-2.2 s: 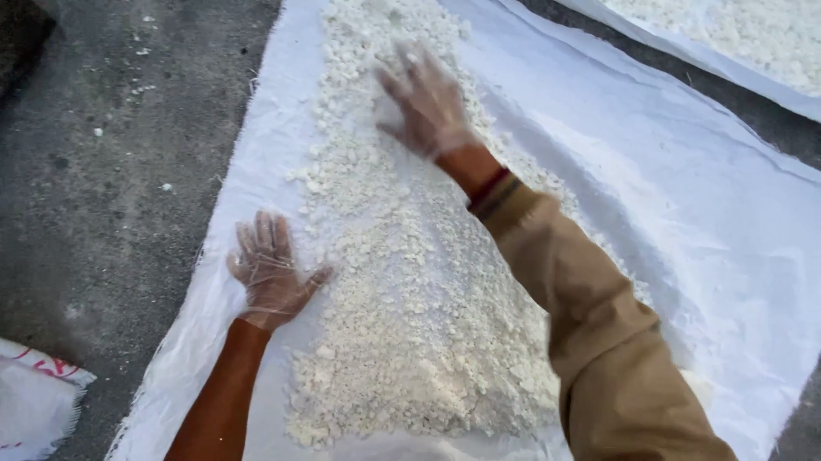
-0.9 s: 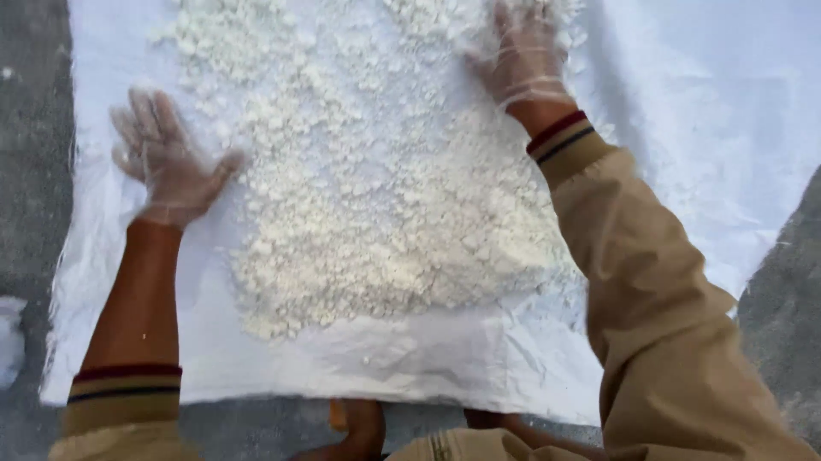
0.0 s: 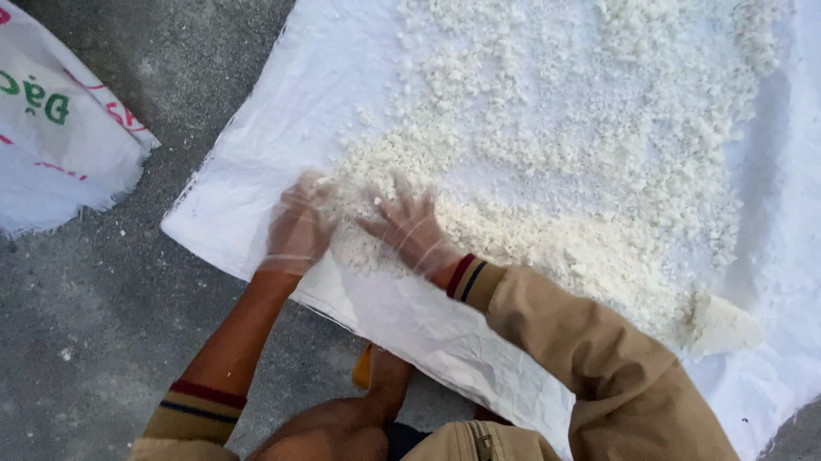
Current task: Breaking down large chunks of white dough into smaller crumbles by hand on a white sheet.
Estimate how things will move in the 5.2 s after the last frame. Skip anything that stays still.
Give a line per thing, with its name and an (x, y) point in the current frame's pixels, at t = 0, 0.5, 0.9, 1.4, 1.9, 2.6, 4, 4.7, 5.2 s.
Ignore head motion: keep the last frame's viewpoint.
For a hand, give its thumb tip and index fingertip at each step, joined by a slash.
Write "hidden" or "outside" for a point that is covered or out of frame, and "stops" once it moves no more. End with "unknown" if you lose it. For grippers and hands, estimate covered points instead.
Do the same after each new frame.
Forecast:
white dough crumbles: (552, 166) (486, 149) (513, 113) (486, 130) (483, 108) (457, 84) (478, 121) (488, 104) (466, 124)
left hand: (355, 213)/(321, 175) (339, 214)/(314, 163) (346, 207)/(314, 160) (343, 207)/(316, 157) (348, 198)/(317, 144) (346, 188)/(316, 133) (334, 211)/(315, 170) (296, 181)/(299, 182) (299, 173)/(294, 174)
right hand: (377, 238)/(351, 210) (424, 26)/outside (378, 123)/(370, 95) outside outside outside (395, 15)/outside (340, 171)/(328, 122) unknown

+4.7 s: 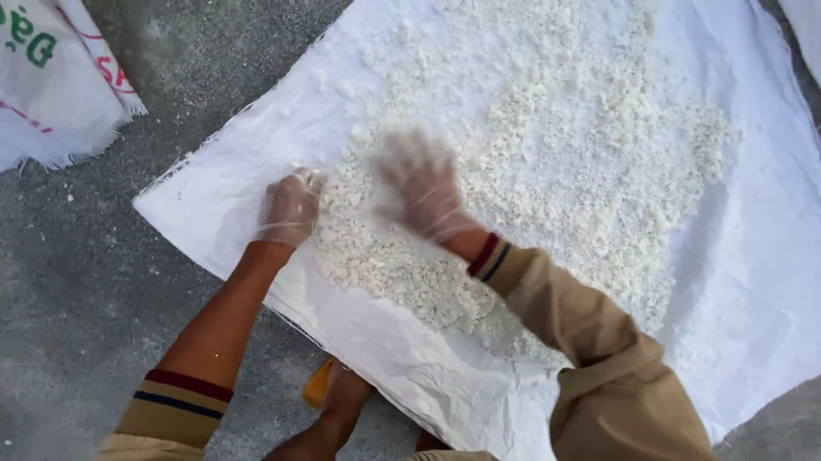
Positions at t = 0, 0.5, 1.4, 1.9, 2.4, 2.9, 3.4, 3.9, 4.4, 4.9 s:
white dough crumbles: (532, 179) (507, 191) (521, 181) (498, 201) (509, 172) (511, 177) (471, 223) (464, 230) (483, 190) (466, 184)
left hand: (314, 185)/(314, 185) (318, 177)/(309, 174) (325, 225)/(323, 200) (298, 212)/(284, 193) (291, 218)/(287, 205) (280, 200)/(277, 167) (456, 304)/(466, 291) (507, 366)/(497, 363) (489, 360)/(511, 311) (529, 368)/(570, 289)

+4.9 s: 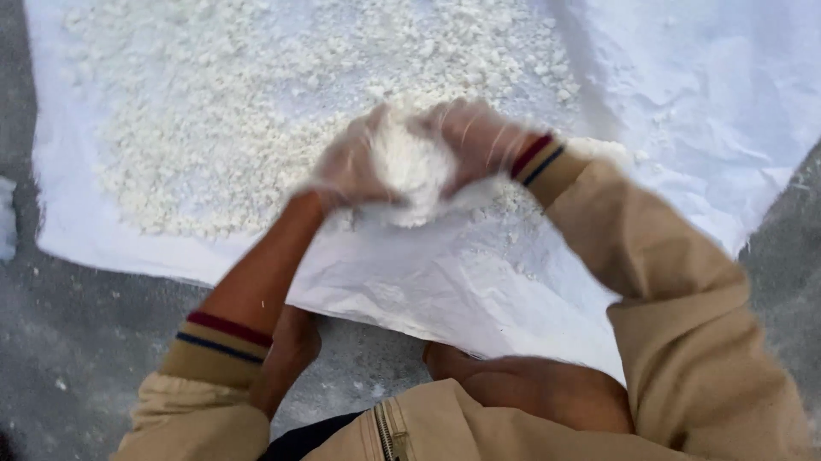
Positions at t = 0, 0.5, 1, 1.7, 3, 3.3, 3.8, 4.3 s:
large white dough chunk: (410, 166) (385, 194) (422, 98) (711, 62) (685, 32) stops
white dough crumbles: (301, 102) (301, 102) (301, 102) (301, 102) (328, 107) (322, 92) (325, 92) (310, 95)
left hand: (407, 204)/(386, 102) (371, 138)/(346, 108) (370, 87)/(371, 68) (662, 34)/(625, 20) (386, 144)/(372, 125) (376, 118)/(383, 106) (429, 103)/(425, 76) (384, 89)/(403, 69)
right hand: (440, 201)/(409, 128) (441, 188)/(393, 168) (469, 95)/(485, 61) (742, 66)/(745, 58) (424, 153)/(436, 90) (447, 167)/(426, 158) (430, 105)/(419, 78) (397, 90)/(399, 37)

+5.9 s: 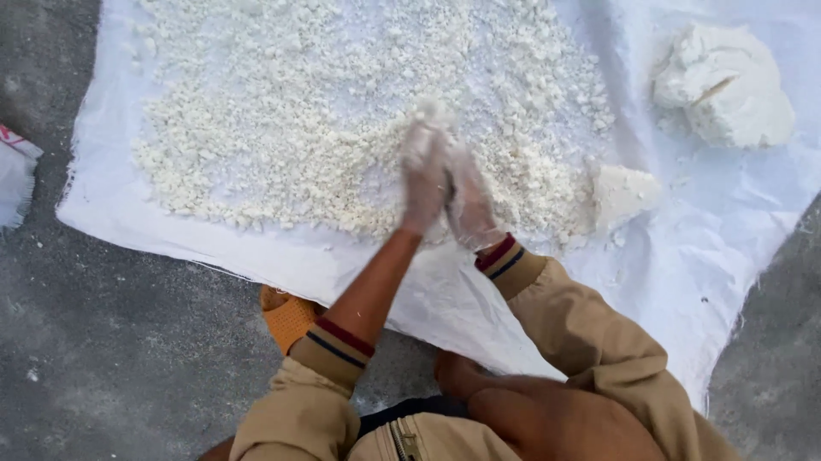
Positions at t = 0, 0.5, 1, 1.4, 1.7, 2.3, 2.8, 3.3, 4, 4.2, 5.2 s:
white dough crumbles: (359, 115) (354, 99) (364, 89) (369, 95) (369, 90) (359, 74) (388, 82) (373, 88) (368, 111) (364, 112) (361, 115)
left hand: (446, 136)/(432, 109) (489, 125)/(486, 85) (432, 110)/(428, 82) (307, 62)/(303, 52) (284, 17)/(264, 3) (424, 85)/(406, 50) outside (489, 101)/(515, 67) (493, 118)/(497, 98) (475, 93)/(481, 81) (432, 152)/(426, 121)
right hand: (455, 167)/(453, 161) (480, 139)/(482, 116) (450, 143)/(461, 121) (467, 134)/(461, 91) (505, 111)/(487, 90) (510, 115)/(506, 105) (518, 169)/(520, 159) (548, 131)/(546, 126) (543, 142)/(490, 94) (544, 144)/(474, 78) (431, 132)/(437, 102)

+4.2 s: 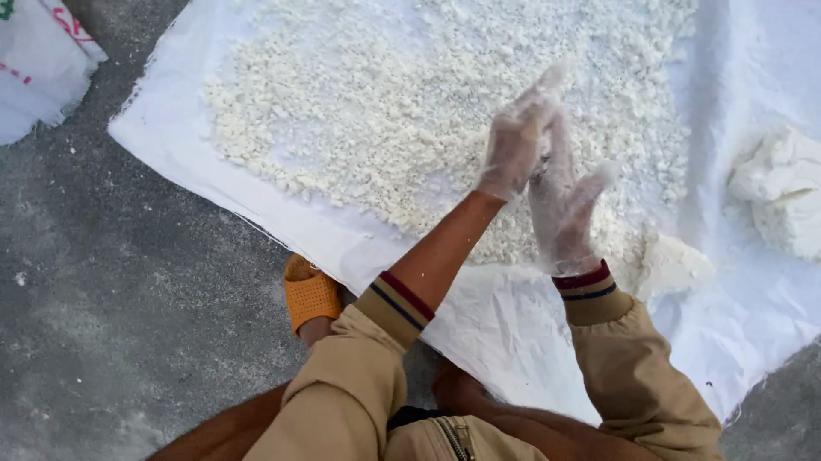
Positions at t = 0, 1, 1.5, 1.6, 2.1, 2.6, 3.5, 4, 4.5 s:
white dough crumbles: (436, 109) (419, 111) (438, 99) (436, 100) (438, 108) (442, 125) (425, 117) (448, 113) (445, 116)
left hand: (549, 115)/(552, 104) (480, 163)/(480, 130) (508, 141)/(510, 123) (528, 145)/(530, 127) (525, 95)/(545, 82) (513, 159)/(530, 155) (513, 194)/(506, 155) (561, 173)/(562, 146) (494, 95)/(521, 85)
right hand: (627, 179)/(560, 101) (484, 143)/(496, 115) (523, 182)/(517, 143) (560, 164)/(541, 121) (544, 138)/(557, 91) (563, 125)/(595, 90) (508, 224)/(528, 193) (611, 155)/(583, 110) (501, 154)/(510, 103)

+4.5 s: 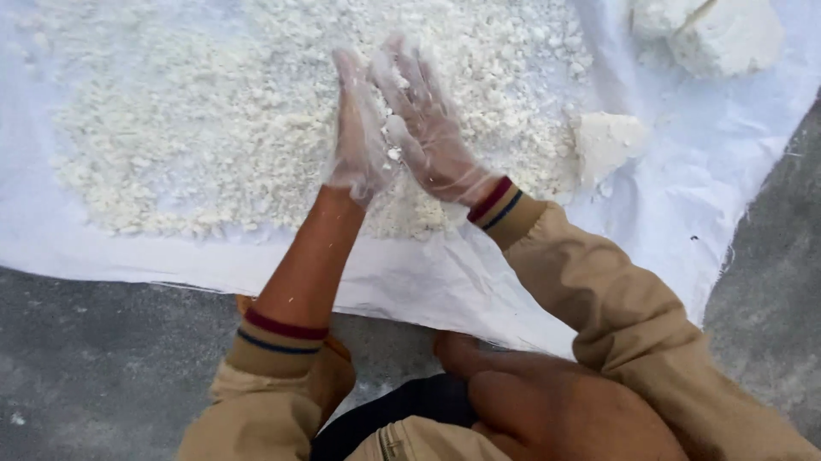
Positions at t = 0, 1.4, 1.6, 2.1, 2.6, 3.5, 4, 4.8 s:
white dough crumbles: (314, 109) (335, 109) (328, 108) (325, 110) (328, 112) (325, 128) (342, 130) (329, 76)
left hand: (345, 71)/(388, 44) (279, 113)/(265, 116) (335, 127)/(312, 73) (318, 151)/(310, 148) (294, 142)/(280, 135) (276, 205)/(264, 226) (350, 233)/(346, 228) (384, 134)/(386, 129)
right hand: (390, 128)/(382, 69) (411, 177)/(416, 189) (448, 146)/(452, 135) (450, 115)/(479, 65) (428, 175)/(425, 170) (341, 79)/(363, 77) (417, 207)/(382, 194) (485, 134)/(495, 135)

